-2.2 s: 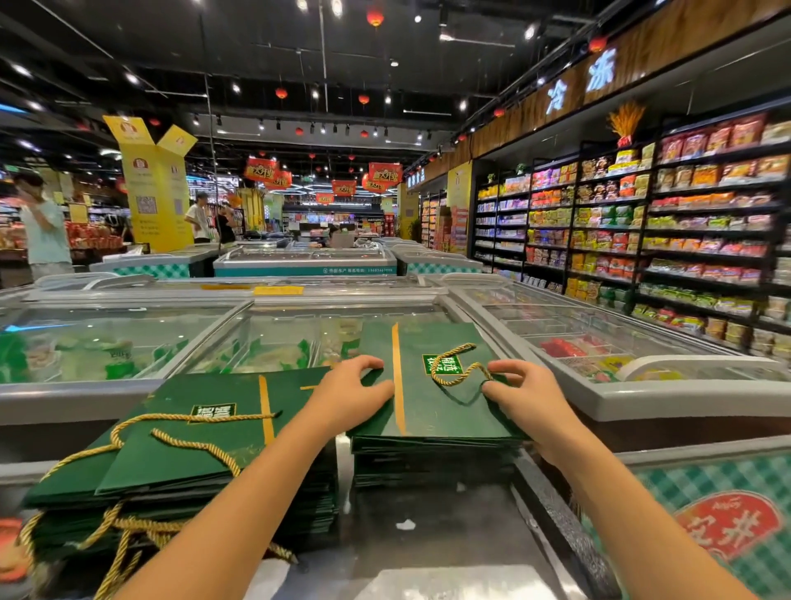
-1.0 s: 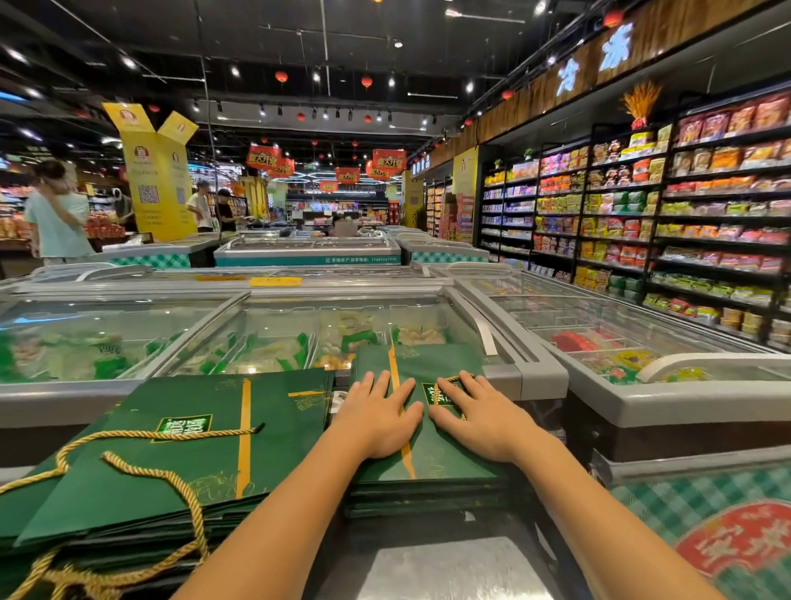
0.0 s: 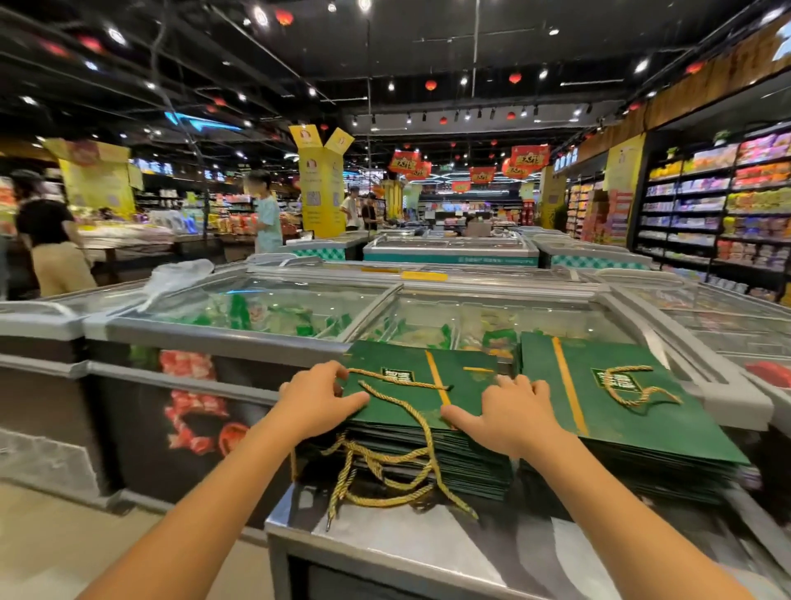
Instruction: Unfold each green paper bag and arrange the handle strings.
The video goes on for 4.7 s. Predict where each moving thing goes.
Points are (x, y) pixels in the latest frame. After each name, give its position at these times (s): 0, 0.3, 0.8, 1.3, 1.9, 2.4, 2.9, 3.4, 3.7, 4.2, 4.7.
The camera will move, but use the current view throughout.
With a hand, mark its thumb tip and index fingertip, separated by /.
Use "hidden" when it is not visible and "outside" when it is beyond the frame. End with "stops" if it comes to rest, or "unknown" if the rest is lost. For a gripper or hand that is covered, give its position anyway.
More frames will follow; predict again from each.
green paper bag with gold rope handles: (402, 386) (403, 382) (436, 360) (528, 474) (533, 476) (536, 476) (534, 485) (538, 490) (546, 492) (542, 487) (539, 499)
left hand: (368, 391)/(345, 373) (358, 387)/(347, 363) (368, 415)/(358, 365) (442, 504)/(428, 454) (451, 510)/(427, 506) (449, 505)/(428, 502) (452, 512)/(429, 508) (454, 515)/(430, 511) (465, 527)/(460, 488) (546, 516)/(530, 502) (525, 511)/(529, 498)
right hand: (441, 405)/(496, 428) (433, 401)/(492, 420) (495, 419)/(532, 390) (605, 595)/(644, 537) outside/(512, 593) outside (520, 571)/(557, 588) (596, 443)/(610, 480) (585, 450)/(574, 473) (585, 456)/(564, 473) (524, 508)/(522, 500)

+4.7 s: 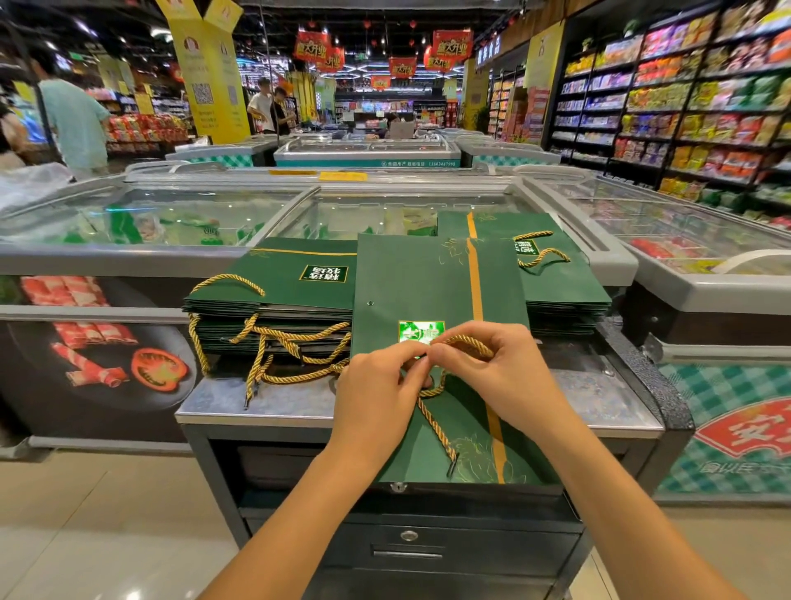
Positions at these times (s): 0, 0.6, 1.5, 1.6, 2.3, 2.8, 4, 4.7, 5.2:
green paper bag with gold rope handles: (447, 346) (441, 368) (440, 372) (440, 374) (445, 379) (448, 374) (441, 379) stops
left hand: (434, 355)/(438, 346) (382, 353)/(357, 309) (372, 359)/(358, 335) (370, 355)/(360, 333) (359, 353)/(385, 329) (382, 324)/(383, 315) (361, 367)/(358, 301) (357, 367)/(356, 309) (354, 365)/(353, 310)
right hand: (431, 351)/(431, 347) (428, 339)/(431, 345) (387, 314)/(386, 311) (386, 315)/(385, 312) (382, 322)/(386, 320) (393, 318)/(386, 316) (384, 337)/(374, 315) (438, 316)/(440, 323) (460, 315)/(459, 322)

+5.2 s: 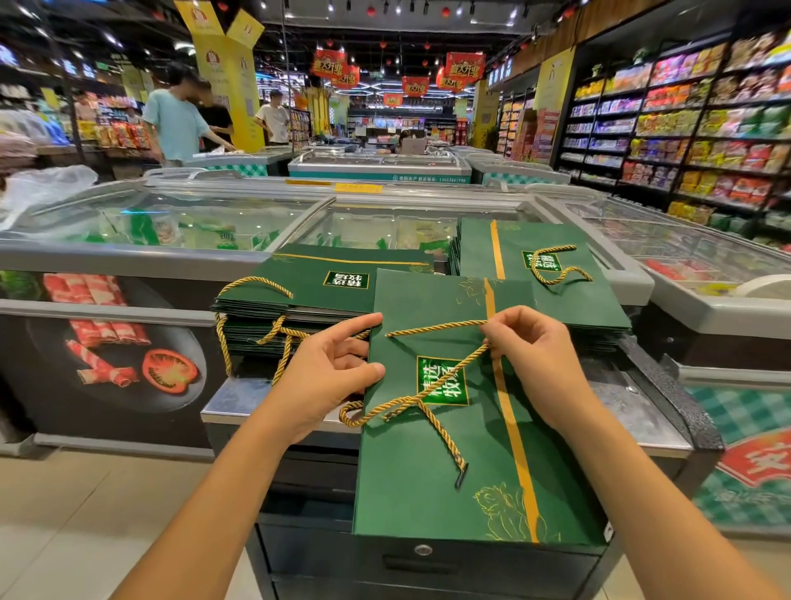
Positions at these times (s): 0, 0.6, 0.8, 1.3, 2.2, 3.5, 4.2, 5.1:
green paper bag with gold rope handles: (467, 396) (443, 333) (496, 274) (462, 338) (446, 384) (444, 425) (447, 425) (438, 417)
left hand: (379, 372)/(380, 317) (394, 240)/(392, 190) (475, 175)/(474, 143) (455, 314)/(469, 284) (446, 385)/(452, 332) (470, 410)/(478, 370) (439, 400)/(473, 371) (490, 363)/(500, 353)
right hand: (486, 326)/(485, 333) (445, 256)/(442, 252) (498, 157)/(448, 173) (528, 306)/(501, 301) (544, 413)/(532, 407) (515, 363)/(516, 365) (524, 368)/(532, 345) (515, 374)/(528, 359)

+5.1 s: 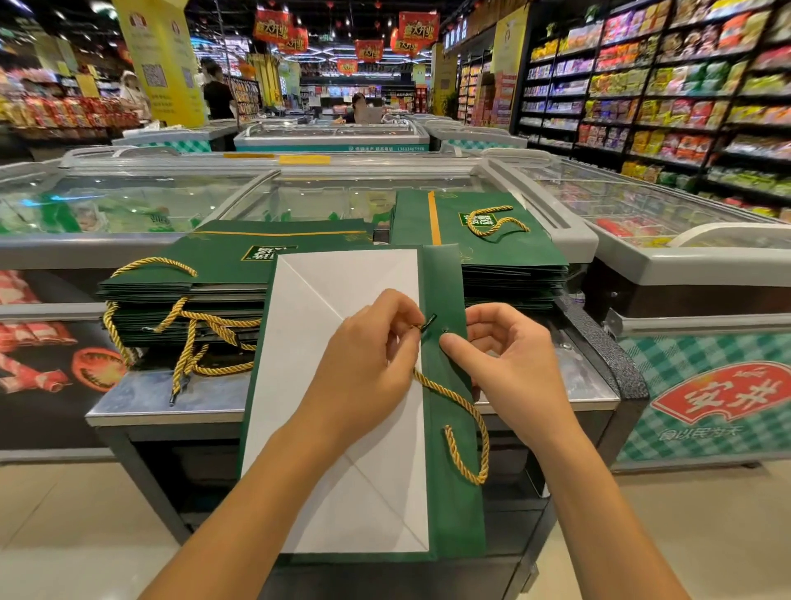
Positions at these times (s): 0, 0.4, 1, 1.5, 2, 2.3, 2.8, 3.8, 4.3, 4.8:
green paper bag with gold rope handles: (361, 393) (362, 395) (361, 399) (354, 408) (353, 417) (353, 417) (358, 420) (364, 423) (371, 422) (379, 431)
left hand: (413, 330)/(422, 319) (428, 325)/(431, 325) (435, 330)/(431, 332) (431, 325)/(463, 278) (415, 341)/(425, 327) (415, 342)/(423, 326) (428, 355)/(439, 325) (392, 347)/(397, 337) (403, 353)/(401, 354) (360, 343)/(361, 350)
right hand: (442, 339)/(456, 323) (442, 341)/(452, 320) (457, 339)/(448, 321) (451, 331)/(438, 312) (433, 351)/(428, 329) (433, 340)/(427, 344) (480, 319)/(476, 293) (442, 374)/(435, 317) (450, 371)/(445, 313) (451, 374)/(445, 315)

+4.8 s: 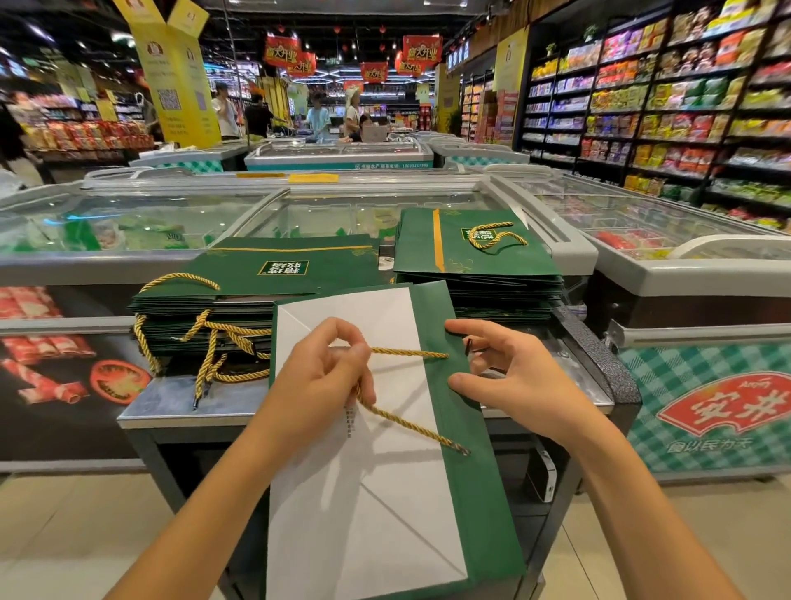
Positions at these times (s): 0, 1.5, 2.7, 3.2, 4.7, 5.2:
green paper bag with gold rope handles: (386, 433) (467, 290) (443, 252) (473, 219) (450, 241) (472, 238)
left hand: (368, 350)/(369, 357) (441, 276)/(453, 215) (376, 243)/(373, 226) (435, 217)/(423, 200) (441, 217)/(436, 200) (208, 274)/(216, 269)
right hand: (453, 379)/(446, 325) (463, 203)/(488, 170) (476, 272)/(506, 213) (497, 215)/(524, 201) (458, 220)/(471, 221) (292, 271)/(302, 257)

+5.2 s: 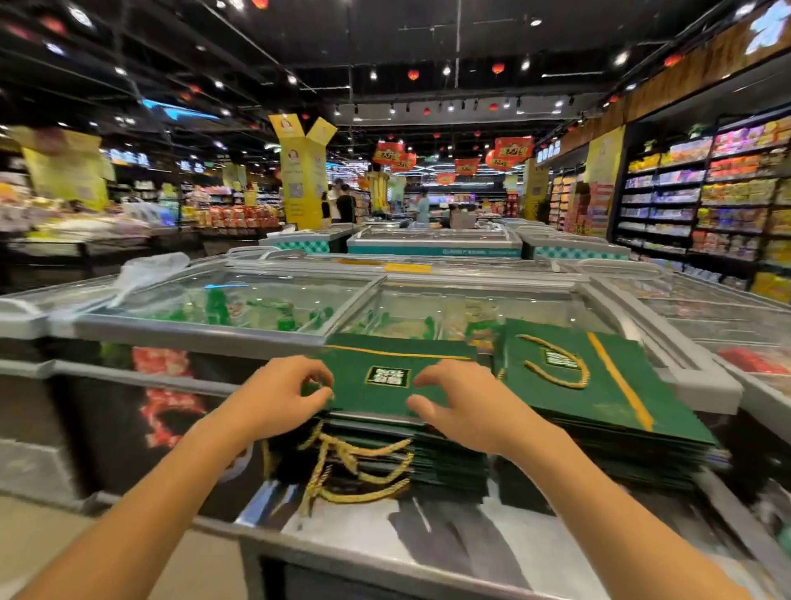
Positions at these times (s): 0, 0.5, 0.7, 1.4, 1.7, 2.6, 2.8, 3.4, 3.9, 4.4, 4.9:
green paper bag with gold rope handles: (386, 375) (371, 382) (362, 377) (363, 445) (365, 444) (362, 463) (368, 455) (356, 443) (362, 443) (359, 446) (358, 449)
left hand: (328, 389)/(333, 383) (287, 412)/(297, 398) (267, 393)/(277, 375) (261, 561)/(231, 495) (242, 591)/(229, 540) (300, 429)/(300, 430) (324, 413)/(322, 418) (397, 472)/(393, 446) (424, 529)/(417, 482) (424, 524)/(421, 484) (417, 490)/(423, 472)
right hand: (403, 399)/(411, 380) (389, 416)/(386, 401) (393, 403)/(389, 392) (416, 543)/(450, 492) (422, 543)/(451, 493) (375, 550)/(355, 534) (347, 559)/(377, 502) (435, 448)/(435, 450) (441, 476)/(432, 467) (424, 489)/(429, 478) (447, 484)/(445, 467)

